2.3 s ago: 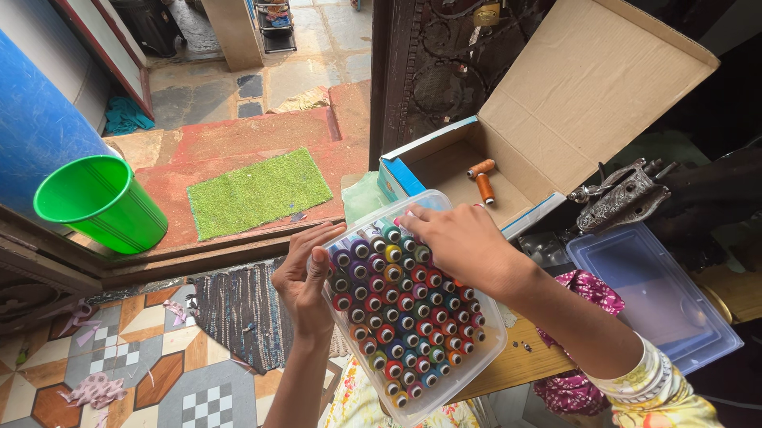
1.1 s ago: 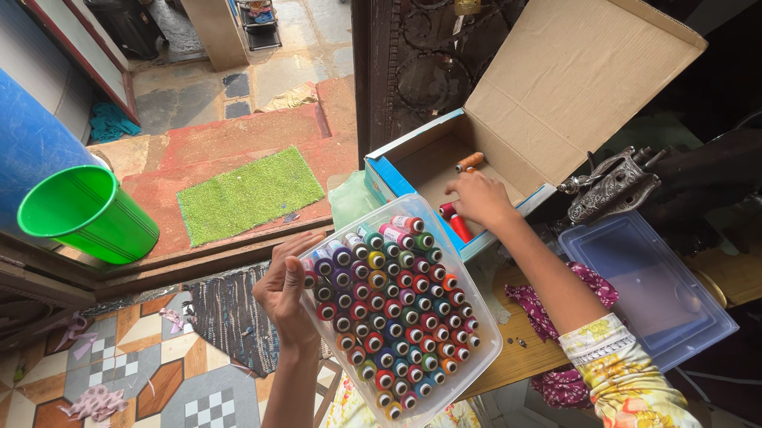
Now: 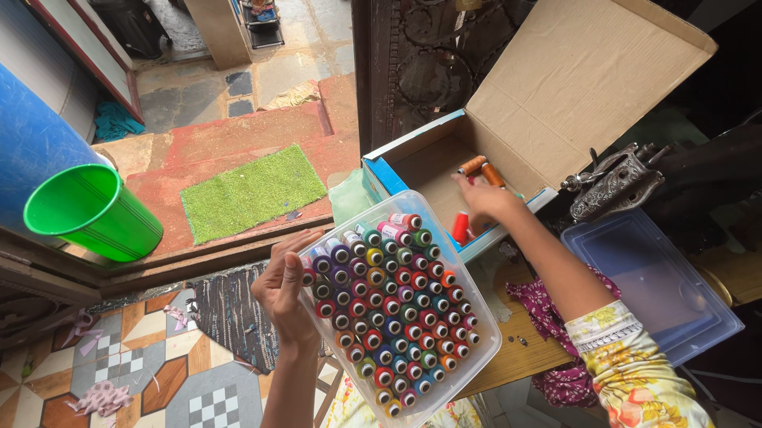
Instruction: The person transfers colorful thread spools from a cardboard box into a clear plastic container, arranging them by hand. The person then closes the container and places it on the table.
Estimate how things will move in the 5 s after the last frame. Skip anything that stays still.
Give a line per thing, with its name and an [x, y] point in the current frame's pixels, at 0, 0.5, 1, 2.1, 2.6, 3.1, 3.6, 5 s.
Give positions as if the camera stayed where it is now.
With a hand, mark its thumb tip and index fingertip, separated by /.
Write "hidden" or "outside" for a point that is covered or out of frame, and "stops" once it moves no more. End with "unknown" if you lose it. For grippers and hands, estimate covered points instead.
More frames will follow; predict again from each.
clear plastic container of spools: [398, 311] [401, 309] [401, 311] [417, 322] stops
dark red thread spool: hidden [480, 187] [480, 187] [481, 189] [474, 185] [444, 190] [401, 235] [406, 234]
red thread spool with blue label: [461, 226] [485, 172] [406, 221] hidden hidden hidden hidden hidden
left hand: [297, 251]/[315, 236] [301, 250]/[318, 236] [302, 252]/[320, 238] [312, 252]/[335, 247] [315, 258]/[337, 255] [341, 243]/[344, 232] [385, 254]/[388, 245] [418, 281]/[403, 243]
right hand: [474, 230]/[460, 173] [493, 150]/[481, 166] [418, 225]/[423, 204] [475, 198]/[482, 188] [469, 205]/[472, 172] [448, 198]/[446, 180] [415, 236]/[403, 225] [431, 249]/[411, 233]

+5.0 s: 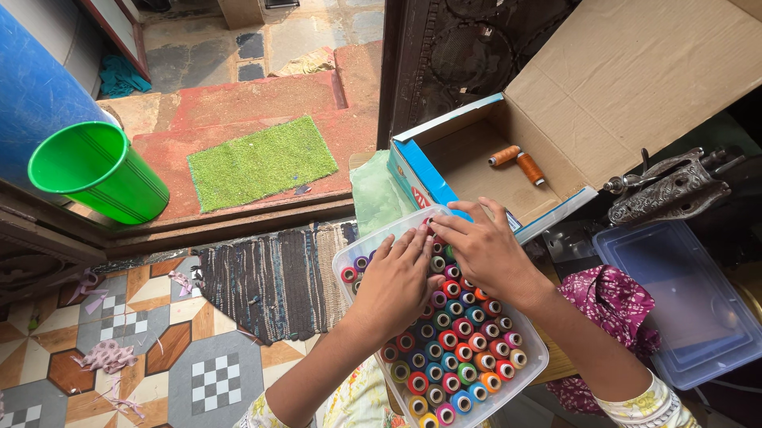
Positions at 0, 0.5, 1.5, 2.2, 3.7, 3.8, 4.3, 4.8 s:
teal thread spool: [512, 220] [512, 220] [499, 188] [449, 260] [440, 251] [440, 253] [441, 259] [507, 227]
left hand: [439, 278]/[426, 236] [449, 290]/[435, 236] [445, 287]/[437, 236] [442, 286]/[432, 232] [453, 299]/[422, 232] [452, 300]/[422, 233] [457, 303]/[424, 233] [461, 302]/[448, 238]
right hand: [455, 244]/[435, 225] [469, 266]/[453, 236] [492, 193]/[492, 172] [464, 274]/[461, 257] [446, 262]/[438, 243] [445, 262]/[438, 245] [452, 265]/[445, 251] [512, 238]/[525, 219]

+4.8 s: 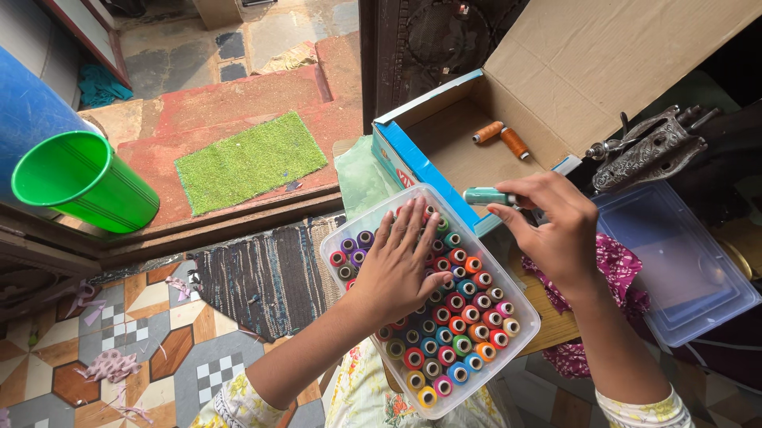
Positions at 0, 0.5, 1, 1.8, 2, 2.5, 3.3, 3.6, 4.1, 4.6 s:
light orange thread spool: [488, 132] [488, 132] [488, 132] [488, 132] [488, 132] [488, 132] [486, 138] [462, 109] [364, 250] [365, 246]
dark orange thread spool: [516, 144] [516, 144] [516, 144] [516, 144] [516, 144] [516, 144] [516, 144] [516, 144] [516, 144] [474, 176]
teal thread spool: [487, 196] [555, 181] [510, 182] [473, 169] [467, 128] [352, 245] [349, 232] stops
dark blue thread spool: hidden hidden hidden [480, 172] [476, 139] [360, 247] hidden hidden hidden [357, 238]
left hand: [450, 275]/[432, 213] [431, 267]/[443, 225] [375, 229]/[368, 198] [347, 211]/[359, 209] [329, 208]/[351, 205] [319, 215]/[341, 200] [362, 235]/[343, 201] [362, 234]/[347, 202] [358, 233]/[348, 201] [375, 251]/[355, 199]
right hand: [492, 205]/[502, 185] [554, 191]/[572, 171] [504, 188]/[499, 169] [478, 187]/[469, 156] [475, 157]/[475, 133] [370, 251]/[355, 236] [485, 141]/[479, 130] [467, 127]/[465, 109] [375, 248]/[372, 240] [480, 142]/[487, 128]

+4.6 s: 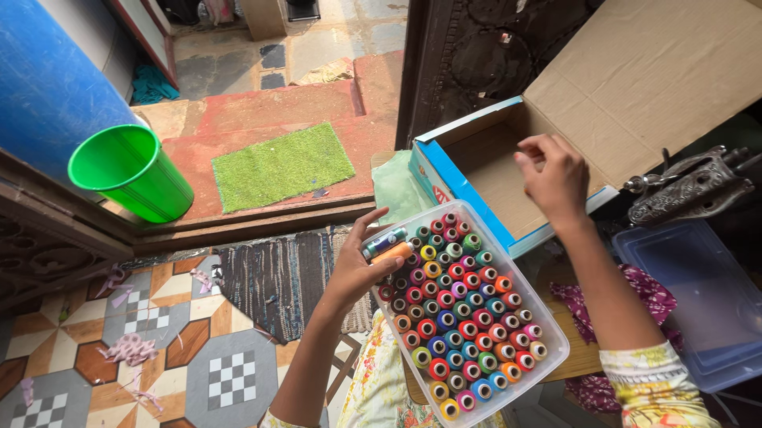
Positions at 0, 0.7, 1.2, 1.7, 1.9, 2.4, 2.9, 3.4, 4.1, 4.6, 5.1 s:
clear plastic container of spools: [464, 314] [457, 310] [451, 315] [452, 313] [448, 312] [447, 309] [448, 314] [454, 312] stops
translucent plastic lid: [698, 304] [698, 304] [698, 304] [698, 304] [705, 297] [593, 301] [451, 306] [458, 311] [457, 309] [467, 306] [462, 311]
light orange thread spool: [392, 256] [388, 254] [386, 257] [384, 256] [383, 254] [377, 253] [387, 256] [395, 254] [397, 251] hidden hidden
dark orange thread spool: [500, 207] [431, 245] [403, 269] [406, 268] [410, 269] [403, 270] [406, 270] [412, 266] [425, 261] hidden hidden
dark blue thread spool: [385, 247] [378, 245] [379, 244] [379, 243] [378, 241] [369, 241] hidden hidden hidden hidden hidden
left hand: [402, 261]/[386, 209] [386, 253]/[380, 215] [385, 248]/[378, 216] [367, 242]/[374, 226] [364, 241]/[373, 227] [356, 238]/[362, 223] [359, 246]/[352, 221] [379, 247]/[370, 229] [375, 243]/[384, 229] [386, 249]/[396, 235] [414, 262]/[408, 239]
right hand: [513, 164]/[521, 151] [445, 253]/[437, 232] [409, 274]/[404, 256] [663, 377]/[692, 318] [703, 390]/[709, 362] unknown

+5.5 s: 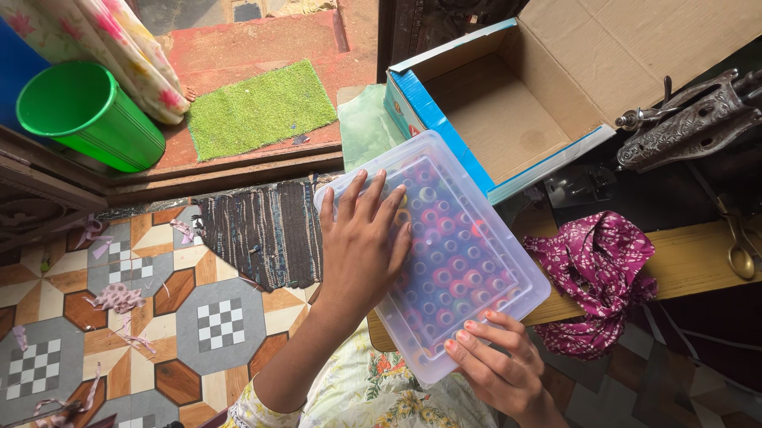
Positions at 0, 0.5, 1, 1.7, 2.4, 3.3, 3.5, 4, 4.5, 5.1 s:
clear plastic container of spools: [432, 259] [428, 264] [433, 264] [424, 260] [431, 253] [427, 256] [427, 256] [430, 252] [428, 261] [395, 246]
translucent plastic lid: [432, 257] [428, 262] [434, 261] [425, 258] [431, 251] [427, 254] [427, 253] [430, 249] [429, 257] [396, 228]
light orange thread spool: hidden hidden hidden [361, 191] [363, 191] [358, 195] [360, 194] [364, 190] [357, 198] [310, 205]
dark orange thread spool: hidden hidden hidden [366, 211] [378, 237] [375, 241] [377, 241] [379, 237] [373, 251] [323, 271]
bright red thread spool: hidden hidden hidden hidden [462, 121] [462, 121] [462, 121] [462, 121] [462, 121] [481, 126]
left hand: [406, 226]/[399, 186] [402, 225]/[398, 192] [409, 234]/[408, 202] [331, 171]/[318, 176] [335, 169]/[320, 169] [329, 187]/[327, 188] [332, 187]/[326, 176] [315, 169]/[329, 187] [318, 161]/[330, 181] [306, 137]/[308, 139]
right hand: [446, 353]/[448, 345] [408, 379]/[415, 358] [425, 354]/[420, 356] [462, 356]/[512, 270] [475, 338]/[525, 261] [531, 306]/[529, 273] [525, 305]/[528, 277] [549, 296]/[522, 276] [561, 297]/[532, 289] [433, 149]/[424, 100]

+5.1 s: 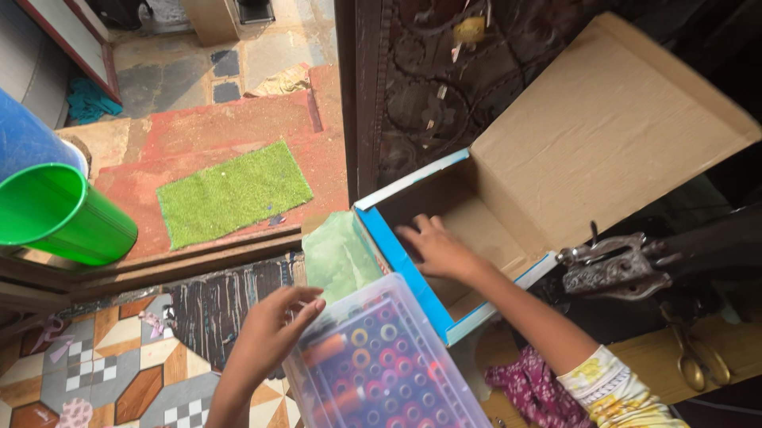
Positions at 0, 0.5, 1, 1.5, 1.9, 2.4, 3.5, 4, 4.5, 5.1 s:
clear plastic container of spools: [383, 374] [369, 363] [390, 343] [386, 342] [392, 337] [393, 329] [392, 329] [393, 320] [399, 325] [399, 325]
translucent plastic lid: [383, 372] [365, 347] [382, 339] [384, 327] [391, 324] [392, 318] [390, 322] [393, 314] [398, 321] [398, 321]
blue cardboard box with hinged lid: [506, 196] [506, 196] [506, 196] [506, 196] [506, 196] [506, 196] [506, 196] [506, 196] [491, 166] [468, 194]
light orange thread spool: [325, 350] [331, 331] [337, 315] [341, 302] [345, 296] [346, 288] [348, 289] [350, 285] hidden hidden
dark orange thread spool: [337, 401] [343, 378] [349, 358] [354, 340] [358, 335] [360, 326] [362, 326] [362, 324] hidden hidden
bright red thread spool: [445, 239] [457, 244] [414, 283] [374, 302] [381, 294] [382, 287] stops
left hand: [321, 304]/[319, 292] [331, 300]/[325, 288] [328, 285]/[335, 278] [338, 269]/[339, 260] [338, 264]/[342, 259] [312, 271]/[323, 265] [320, 277]/[309, 271] [327, 272]/[298, 254] [377, 228]/[373, 215] [405, 237]/[408, 217]
right hand: [409, 267]/[401, 230] [458, 240]/[458, 227] [413, 278]/[411, 265] [439, 290]/[434, 281] [439, 322]/[441, 295] [455, 350]/[476, 345] [449, 334]/[455, 311] [491, 243]/[504, 231] [633, 132]/[652, 128] [458, 267]/[467, 220]

